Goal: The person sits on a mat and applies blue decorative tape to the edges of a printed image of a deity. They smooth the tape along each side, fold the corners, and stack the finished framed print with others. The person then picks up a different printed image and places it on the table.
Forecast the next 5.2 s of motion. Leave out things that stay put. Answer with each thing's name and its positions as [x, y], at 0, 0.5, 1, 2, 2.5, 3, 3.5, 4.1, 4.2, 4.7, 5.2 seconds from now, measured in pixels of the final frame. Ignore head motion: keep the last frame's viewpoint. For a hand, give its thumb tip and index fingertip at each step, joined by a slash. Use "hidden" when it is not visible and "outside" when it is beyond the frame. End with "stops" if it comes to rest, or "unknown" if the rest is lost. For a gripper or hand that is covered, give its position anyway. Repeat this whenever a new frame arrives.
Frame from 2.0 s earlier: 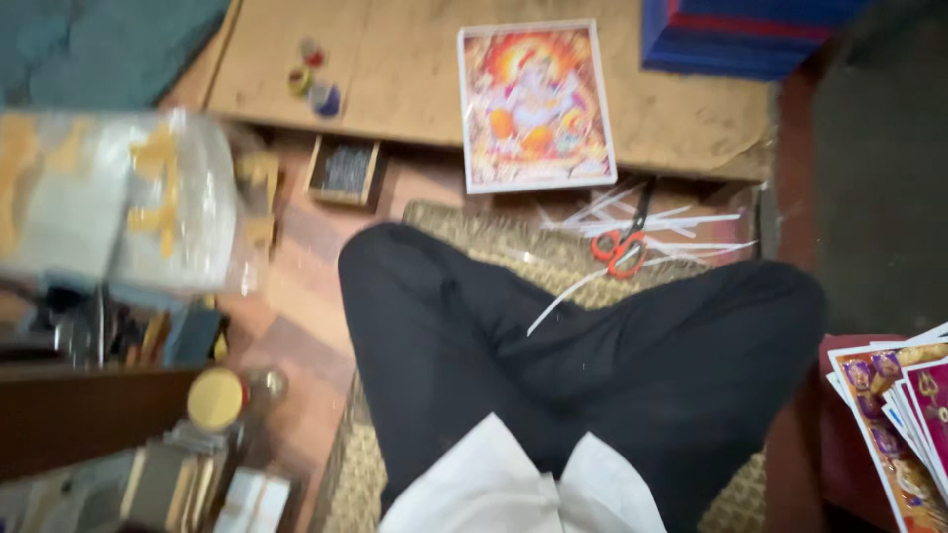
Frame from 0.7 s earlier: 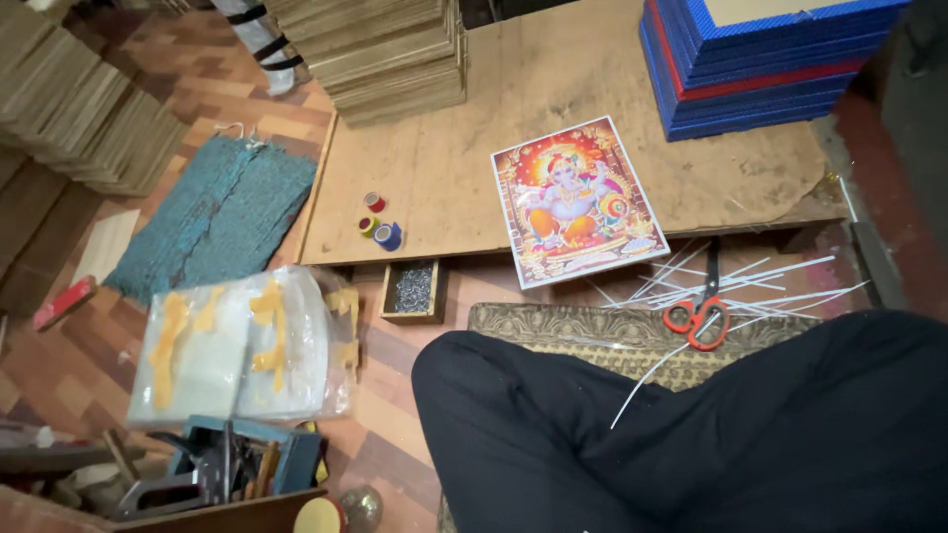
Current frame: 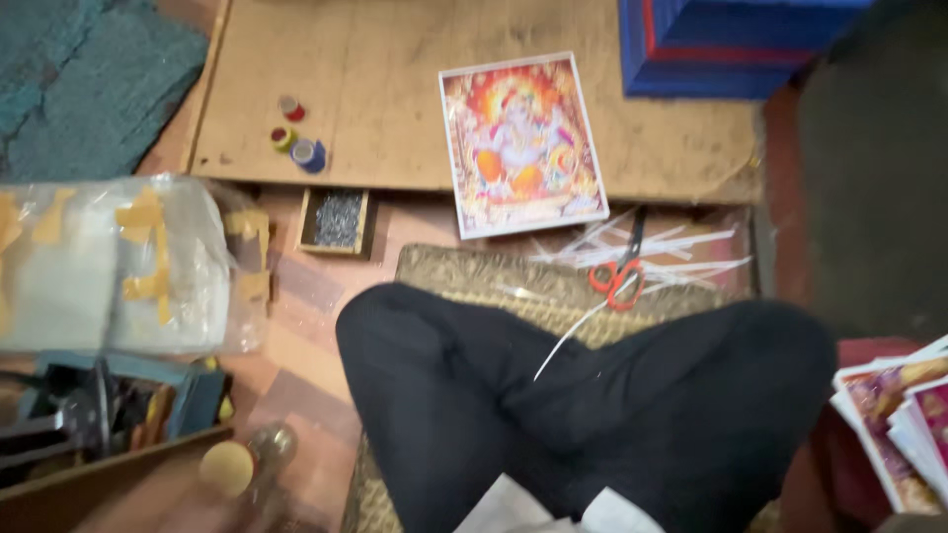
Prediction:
blue tape roll: [308, 155] [308, 155] [341, 155] [537, 264] [446, 263] [435, 254] [445, 264] [442, 255] stops

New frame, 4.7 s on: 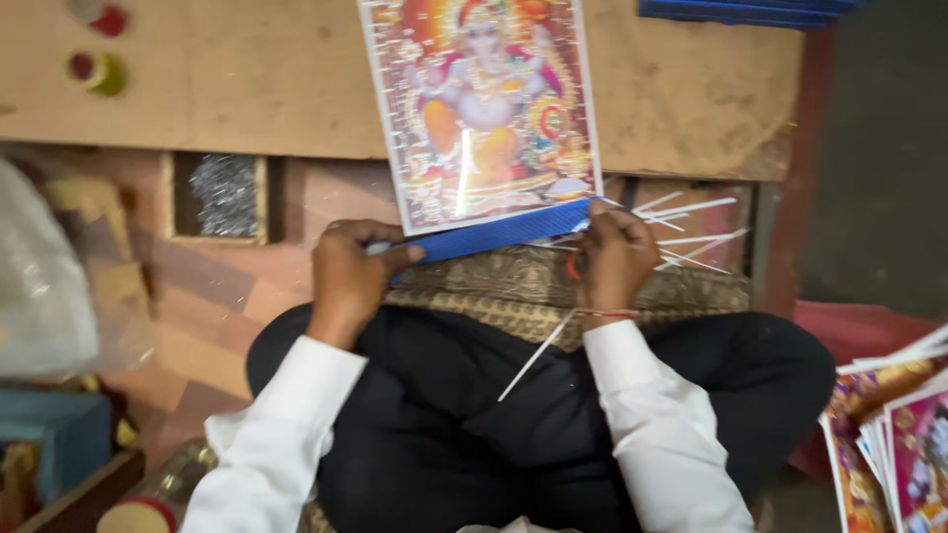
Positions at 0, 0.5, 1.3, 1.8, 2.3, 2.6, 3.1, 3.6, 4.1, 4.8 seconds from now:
blue tape roll: [382, 256] [382, 251] [385, 256] [407, 242] [414, 234] [419, 231] hidden hidden hidden hidden
left hand: [415, 249]/[399, 237] [413, 238]/[401, 234] [412, 235]/[410, 231] [437, 215]/[433, 210] [442, 206]/[439, 203] [436, 205]/[438, 202] [434, 204]/[438, 159] [441, 207]/[443, 160] [427, 195]/[446, 157] [430, 199]/[446, 156]
right hand: [597, 206]/[601, 214] [601, 205]/[603, 214] [600, 205]/[605, 195] [626, 173]/[632, 158] [515, 236]/[509, 186] [568, 220]/[598, 158] [614, 162]/[616, 134] [661, 68]/[665, 53] [491, 297]/[489, 239] [470, 291]/[466, 242]

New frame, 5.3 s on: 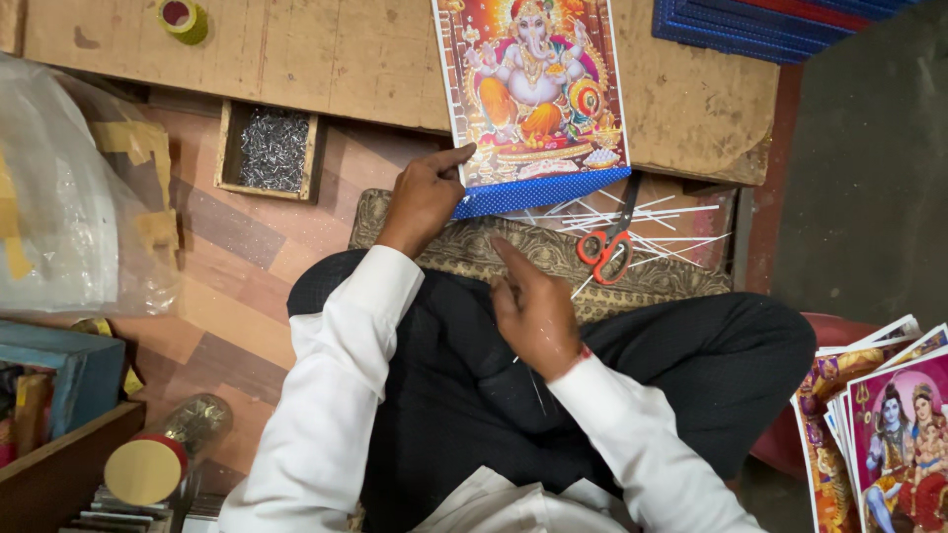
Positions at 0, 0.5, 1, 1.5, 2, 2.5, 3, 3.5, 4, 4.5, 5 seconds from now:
Ganesha print on board: [530, 77] [530, 77] [530, 77] [543, 70] [625, 90] outside [724, 532] outside outside outside outside
blue tape roll: hidden hidden [379, 96] [341, 61] [347, 51] stops
left hand: [453, 187]/[468, 146] [449, 188]/[467, 147] [382, 102]/[369, 23] [361, 69]/[325, 8] [533, 122]/[549, 64] [610, 291]/[621, 219] [530, 287]/[518, 252] [480, 300]/[506, 285] [476, 285]/[478, 285] [482, 299]/[491, 309] [479, 315]/[492, 330]
right hand: [499, 283]/[497, 237] [489, 314]/[481, 272] [695, 114]/[692, 93] [541, 194]/[529, 189] [561, 191]/[563, 167] [760, 355]/[734, 310] [761, 294]/[739, 266] [776, 308]/[754, 295] [785, 322]/[756, 306] [644, 431]/[654, 424] [767, 412]/[770, 395]

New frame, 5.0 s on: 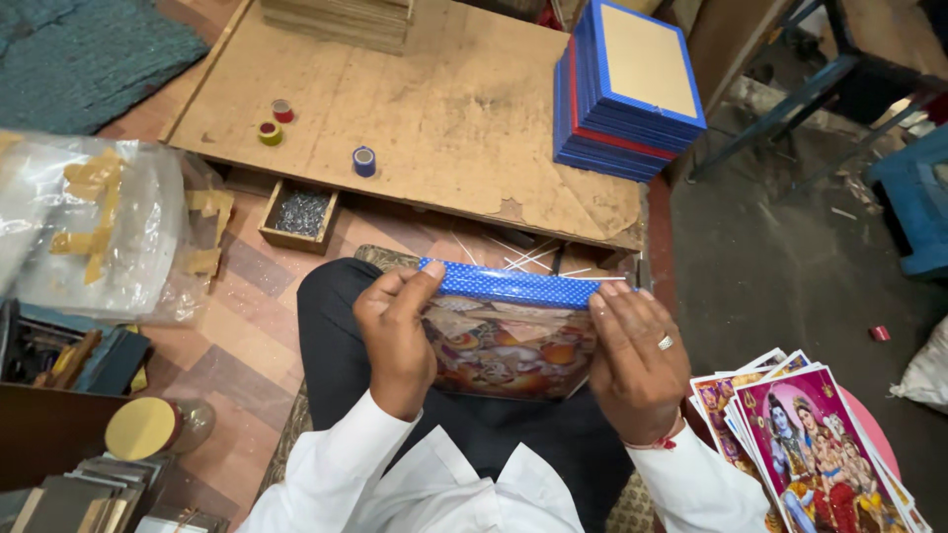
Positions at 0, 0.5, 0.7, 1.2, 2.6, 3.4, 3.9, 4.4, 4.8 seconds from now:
Ganesha print on board: [514, 333] [516, 338] [511, 335] [512, 338] [574, 337] [516, 233] [485, 178] [480, 191] [476, 179]
left hand: [431, 269]/[439, 284] [426, 277]/[433, 281] [412, 284]/[401, 260] [477, 308]/[495, 282] [559, 294]/[575, 283] [433, 126]/[436, 131] [428, 233]/[428, 226] [432, 264]/[418, 247] [435, 252]/[418, 235]
right hand: [604, 319]/[593, 293] [538, 329]/[526, 297] [542, 319]/[525, 289] [531, 320]/[517, 287] [643, 339]/[637, 327] [580, 323]/[569, 313] [534, 225]/[524, 226] [524, 282]/[535, 268] [528, 262]/[533, 252]

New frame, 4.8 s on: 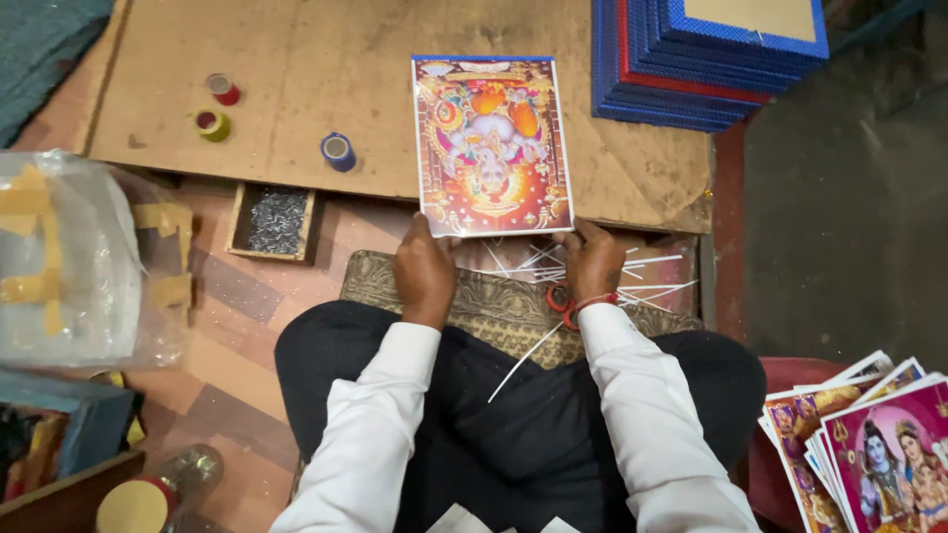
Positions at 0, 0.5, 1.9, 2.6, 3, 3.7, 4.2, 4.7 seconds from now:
blue tape roll: [338, 151] [334, 148] [505, 279] [401, 264] [400, 261] [403, 250] stops
left hand: [448, 235]/[426, 216] [363, 172]/[331, 144] [501, 298]/[498, 282] [436, 277]/[409, 282] [420, 266]/[391, 266] [419, 257]/[407, 259] stops
right hand: [562, 233]/[568, 219] [555, 253]/[568, 237] [522, 277]/[520, 271] [561, 256]/[565, 259] [567, 256]/[566, 262] [572, 255]/[570, 261] stops

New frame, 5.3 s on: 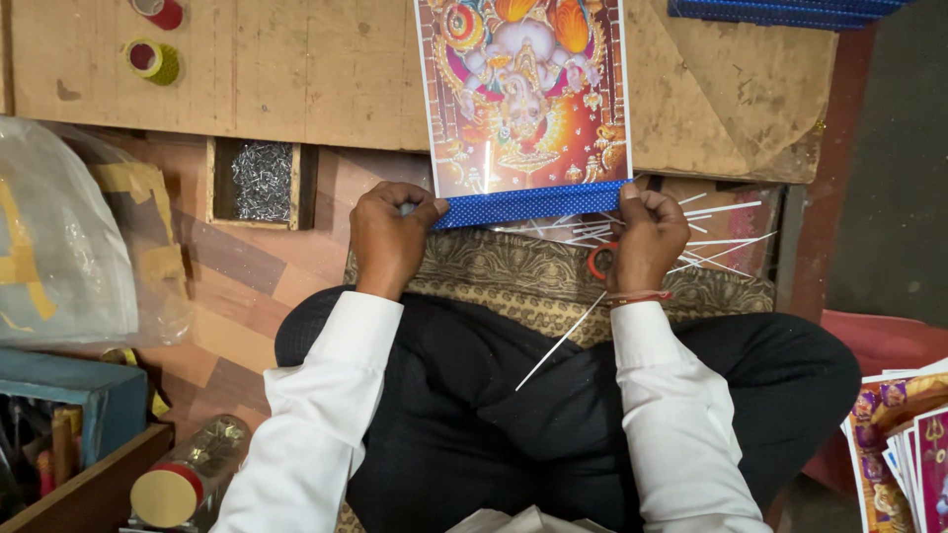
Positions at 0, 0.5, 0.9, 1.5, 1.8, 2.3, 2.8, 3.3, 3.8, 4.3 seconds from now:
blue tape roll: [410, 212] [409, 211] [417, 224] [436, 213] [444, 208] hidden hidden hidden hidden hidden
thin cutting blade: hidden hidden hidden hidden hidden hidden hidden [496, 237] [481, 249] hidden
left hand: [442, 205]/[427, 202] [441, 204]/[428, 203] [442, 204]/[436, 204] [458, 192]/[453, 191] [458, 188]/[458, 186] [452, 183]/[440, 142] [445, 181]/[451, 150] [454, 188]/[465, 148] [454, 181]/[467, 144] [452, 187]/[459, 149]
right hand: [631, 186]/[630, 196] [630, 186]/[629, 198] [630, 188]/[631, 181] [494, 240]/[474, 191] [605, 210]/[611, 153] [732, 76]/[739, 64] [570, 212]/[581, 149] [507, 263]/[507, 215] [492, 275]/[485, 231] [545, 312]/[537, 269]

